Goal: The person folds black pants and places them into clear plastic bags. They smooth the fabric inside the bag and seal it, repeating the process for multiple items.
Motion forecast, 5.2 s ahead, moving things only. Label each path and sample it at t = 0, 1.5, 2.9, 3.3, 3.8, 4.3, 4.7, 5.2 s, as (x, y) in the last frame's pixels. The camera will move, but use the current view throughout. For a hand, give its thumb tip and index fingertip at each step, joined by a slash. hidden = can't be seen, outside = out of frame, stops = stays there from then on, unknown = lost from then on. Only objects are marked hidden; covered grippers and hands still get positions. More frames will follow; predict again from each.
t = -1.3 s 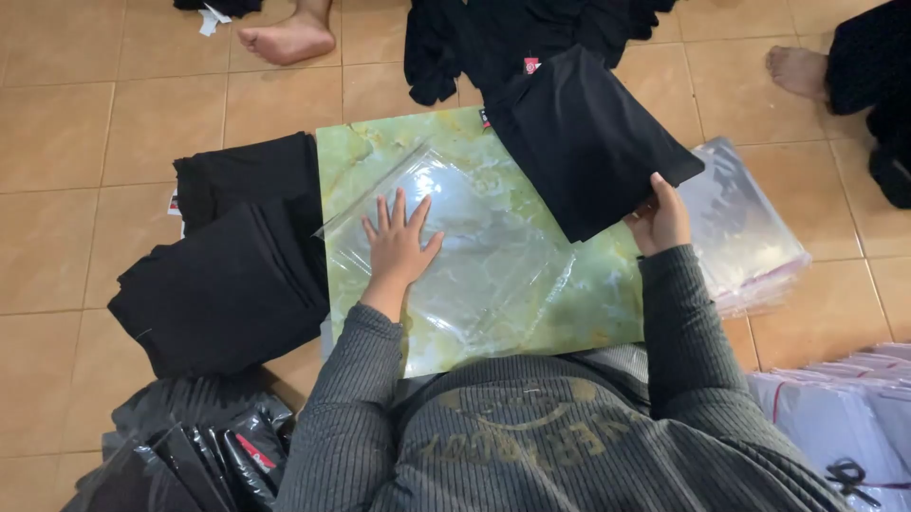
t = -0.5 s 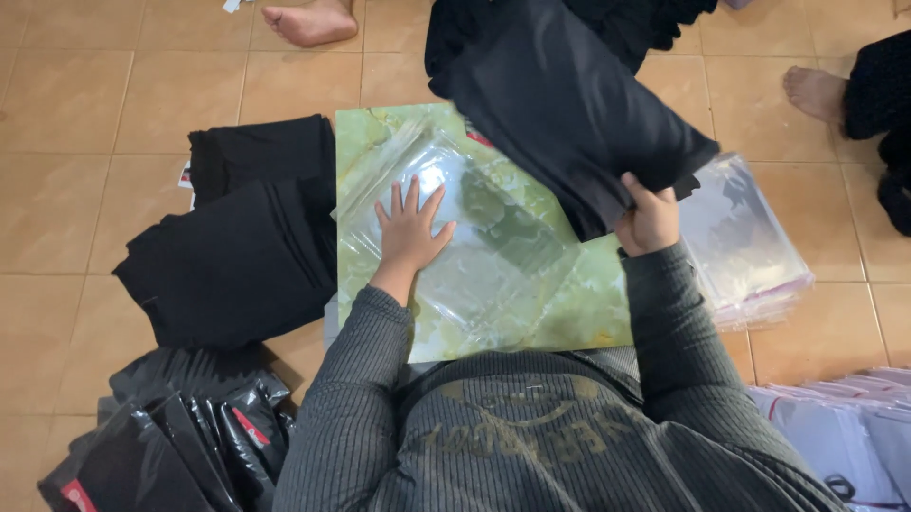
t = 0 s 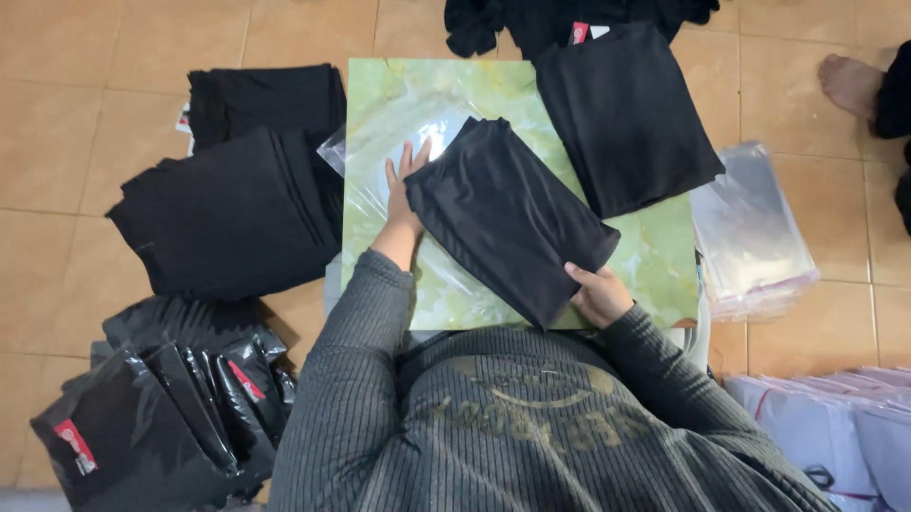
folded black pants: (510, 220) (491, 227) (488, 224) (491, 225) (493, 227) (498, 227) (509, 230) (524, 203)
left hand: (447, 183)/(448, 155) (430, 200)/(417, 191) (362, 159)/(363, 157) (467, 185)/(457, 173) (425, 205)/(409, 186) (437, 191)/(412, 193) (444, 175)/(403, 139) (433, 154)/(423, 120)
right hand: (563, 261)/(565, 243) (483, 192)/(484, 147) (485, 192)/(485, 147) (484, 192)/(484, 147) (504, 160)/(533, 132) (498, 164)/(517, 144) (486, 176)/(473, 180) (505, 152)/(507, 143)

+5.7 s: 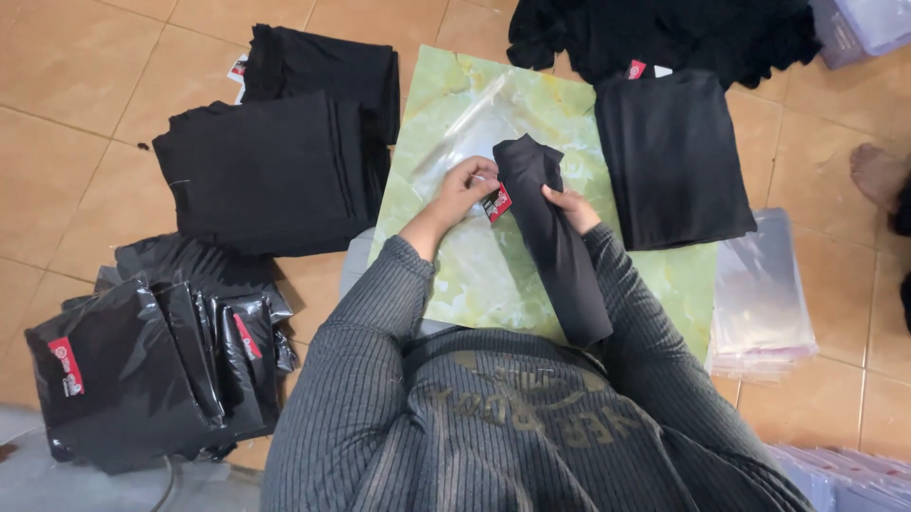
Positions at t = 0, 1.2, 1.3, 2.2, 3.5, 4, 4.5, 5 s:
folded black pants: (552, 239) (547, 229) (548, 231) (570, 215) (646, 301) (634, 299) (598, 268) (589, 296)
clear plastic bag: (481, 192) (481, 192) (481, 192) (520, 159) (544, 178) (522, 169) (516, 160) (546, 143)
left hand: (501, 183)/(499, 165) (499, 174)/(497, 177) (505, 178)/(503, 180) (528, 235)/(521, 233) (518, 209)/(514, 173) (532, 222)/(516, 215) (517, 201)/(512, 209) (548, 211)/(545, 213)
right hand: (543, 187)/(536, 186) (554, 181)/(547, 181) (554, 181)/(547, 181) (549, 133)/(558, 121) (650, 248)/(642, 240) (638, 246)/(629, 240) (593, 219)/(589, 219) (553, 238)/(549, 238)

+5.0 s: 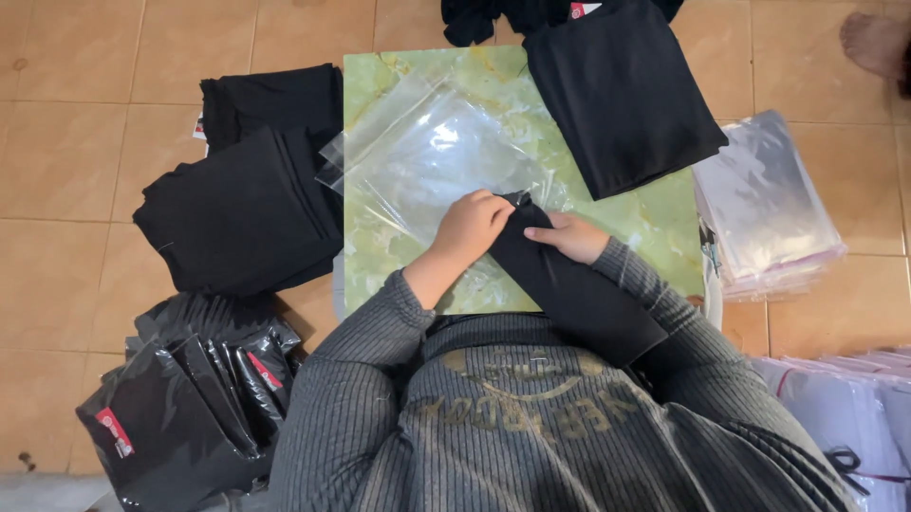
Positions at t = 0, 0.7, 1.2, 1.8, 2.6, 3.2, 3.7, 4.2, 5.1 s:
folded black pants: (572, 282) (511, 224) (477, 210) (492, 190) (481, 187) (478, 180) (480, 177) (481, 181) (492, 199)
clear plastic bag: (444, 168) (466, 164) (469, 153) (484, 144) (463, 150) (455, 149) (455, 141) (463, 148) (472, 171)
left hand: (508, 209)/(508, 210) (561, 222)/(561, 209) (440, 169)/(422, 160) (441, 176)/(436, 159) (426, 166)/(417, 163) (430, 176)/(386, 154) (416, 166)/(410, 158) (415, 167)/(409, 156) (446, 216)/(433, 197)
right hand: (521, 233)/(520, 232) (504, 186)/(504, 186) (470, 161)/(475, 152) (490, 148)/(498, 130) (488, 172)/(470, 145) (451, 168)/(460, 160) (423, 173)/(412, 149) (448, 156)/(466, 105) (533, 229)/(534, 227)

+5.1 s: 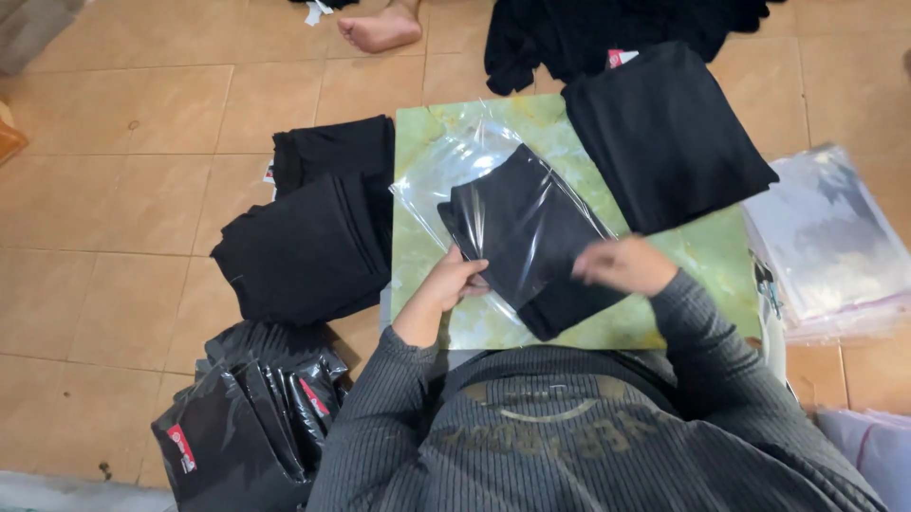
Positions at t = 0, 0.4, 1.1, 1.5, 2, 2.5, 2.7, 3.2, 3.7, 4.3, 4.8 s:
folded black pants: (532, 239) (538, 231) (524, 236) (519, 234) (527, 255) (507, 190) (510, 195) (509, 186) (500, 194) (494, 189) (506, 201)
clear plastic bag: (512, 213) (523, 203) (515, 195) (509, 196) (520, 218) (511, 204) (512, 205) (512, 198) (503, 205) (499, 199) (510, 204)
left hand: (488, 256)/(476, 237) (495, 262)/(489, 259) (478, 266)/(470, 267) (461, 296)/(465, 296) (468, 303)/(468, 303) (469, 294)/(474, 292) (466, 292)/(467, 288) (469, 282)/(472, 289) (474, 290)/(465, 297) (507, 290)/(494, 267) (544, 275)/(538, 276)
right hand: (573, 269)/(574, 266) (587, 244)/(603, 221) (596, 246)/(592, 238) (602, 273)/(591, 270) (599, 280)/(592, 288) (593, 275)/(586, 275) (604, 270)/(591, 266) (589, 254)/(598, 264) (590, 255)/(598, 264) (579, 245)/(575, 243) (496, 231)/(492, 197)

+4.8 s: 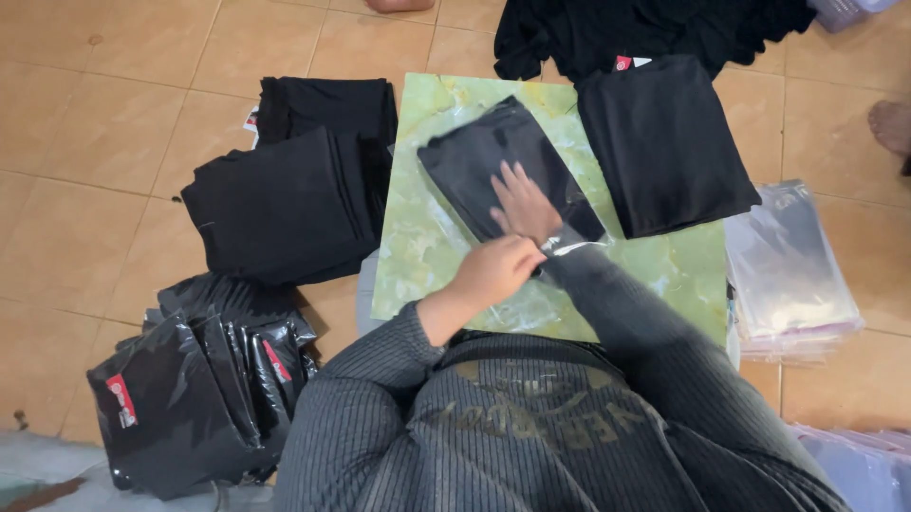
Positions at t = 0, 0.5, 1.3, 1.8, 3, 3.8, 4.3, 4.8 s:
folded black pants: (510, 182) (519, 213) (516, 212) (518, 202) (516, 201) stops
clear plastic bag: (512, 185) (519, 213) (519, 213) (521, 208) stops
left hand: (539, 260)/(533, 260) (477, 172)/(464, 143) (451, 170)/(440, 150) (409, 165)/(409, 142) (462, 178)/(452, 145) (425, 161)/(421, 131) (438, 169)/(430, 135) (471, 186)/(453, 141)
right hand: (491, 212)/(493, 177) (475, 200)/(475, 154) (473, 207)/(464, 164) (472, 196)/(460, 165) (481, 185)/(490, 134) (519, 267)/(500, 238) (435, 212)/(431, 180) (463, 174)/(462, 132)

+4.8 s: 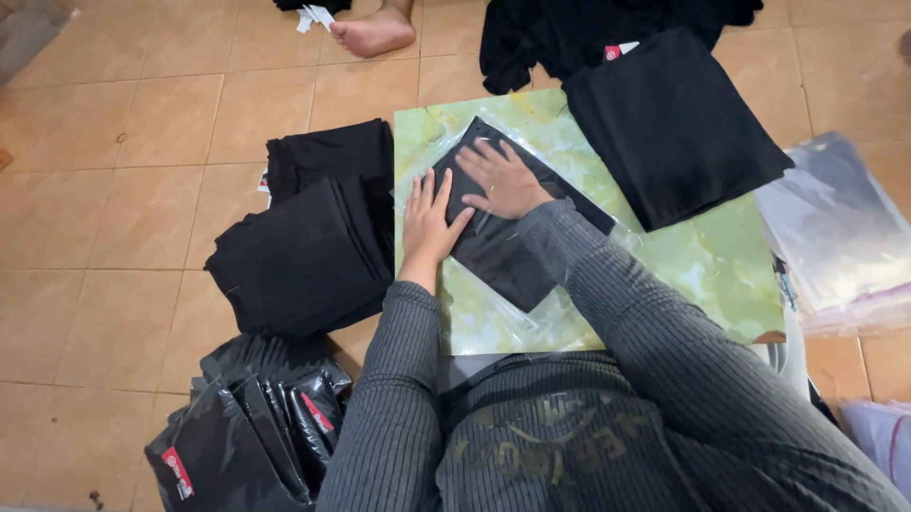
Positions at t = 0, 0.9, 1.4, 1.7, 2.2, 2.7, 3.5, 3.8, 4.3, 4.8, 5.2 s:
folded black pants: (515, 213) (524, 217) (514, 214) (508, 220) (491, 194) (495, 195) stops
clear plastic bag: (521, 220) (532, 228) (518, 227) (512, 232) (495, 205) (500, 204) stops
left hand: (472, 212)/(447, 172) (459, 250)/(457, 228) (465, 294)/(458, 306) (491, 332)/(478, 337) (468, 299)/(467, 304) (474, 295)/(473, 303) (476, 296)/(472, 305) (475, 296)/(472, 307) (478, 291)/(472, 305) (473, 295)/(467, 300) (464, 302)/(468, 297)
right hand: (463, 201)/(454, 161) (635, 230)/(633, 225) (608, 271)/(602, 275) (604, 283)/(607, 299) (585, 265)/(596, 279) (543, 275)/(541, 267) (514, 315)/(516, 311) (618, 278)/(611, 276) (846, 340)/(849, 335) (830, 335)/(861, 344) (639, 264)/(639, 257)

